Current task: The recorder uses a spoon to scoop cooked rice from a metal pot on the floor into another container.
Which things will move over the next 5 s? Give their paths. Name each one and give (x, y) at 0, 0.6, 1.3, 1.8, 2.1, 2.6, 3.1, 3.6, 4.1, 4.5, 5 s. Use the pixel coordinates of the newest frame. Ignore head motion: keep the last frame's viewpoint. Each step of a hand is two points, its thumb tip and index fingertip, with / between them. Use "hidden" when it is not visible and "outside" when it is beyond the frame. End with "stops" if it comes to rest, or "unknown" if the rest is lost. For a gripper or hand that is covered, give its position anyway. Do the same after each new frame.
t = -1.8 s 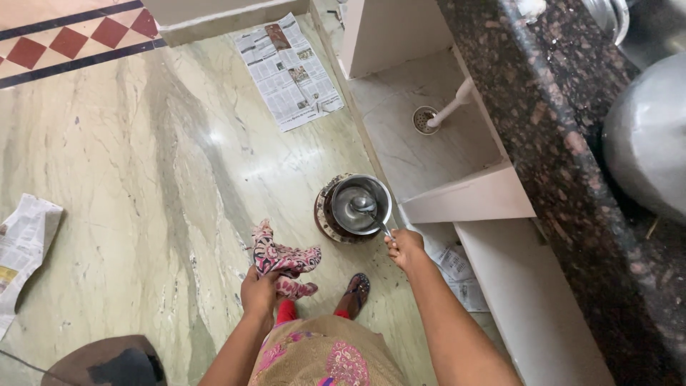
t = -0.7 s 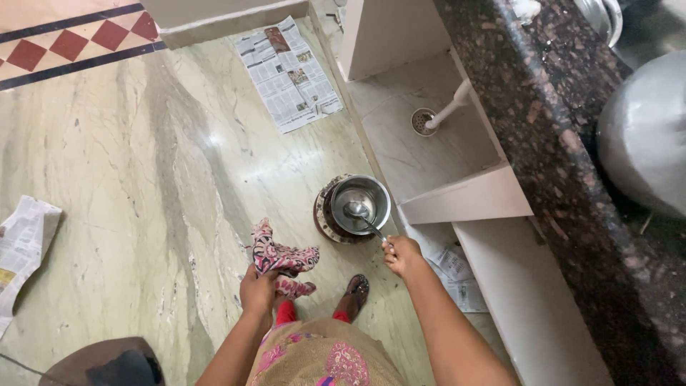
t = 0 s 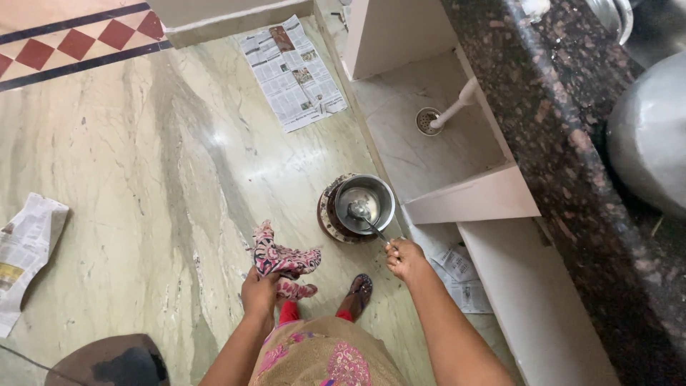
steel ladle: (369, 223) (369, 223) (370, 223) (370, 223) (370, 221) (369, 220) (372, 217) (381, 213) (377, 218) (377, 221) (380, 215)
right hand: (392, 240)/(394, 242) (392, 241)/(394, 241) (393, 242)/(394, 242) (394, 241)/(396, 242) (394, 241)/(395, 243) (393, 241)/(395, 242) (395, 236)/(395, 239) (400, 228)/(404, 226) (396, 230)/(398, 230) (399, 235)/(399, 237) (400, 230)/(401, 231)

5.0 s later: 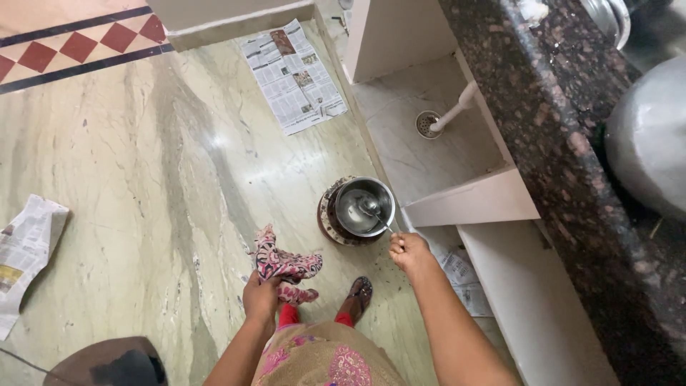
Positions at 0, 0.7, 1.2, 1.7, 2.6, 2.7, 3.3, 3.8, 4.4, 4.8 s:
right hand: (400, 233)/(400, 233) (397, 234)/(395, 233) (396, 234)/(394, 232) (390, 233)/(388, 234) (396, 244)/(393, 245) (395, 243)/(394, 242) (402, 248)/(394, 237) (398, 242)/(394, 238) stops

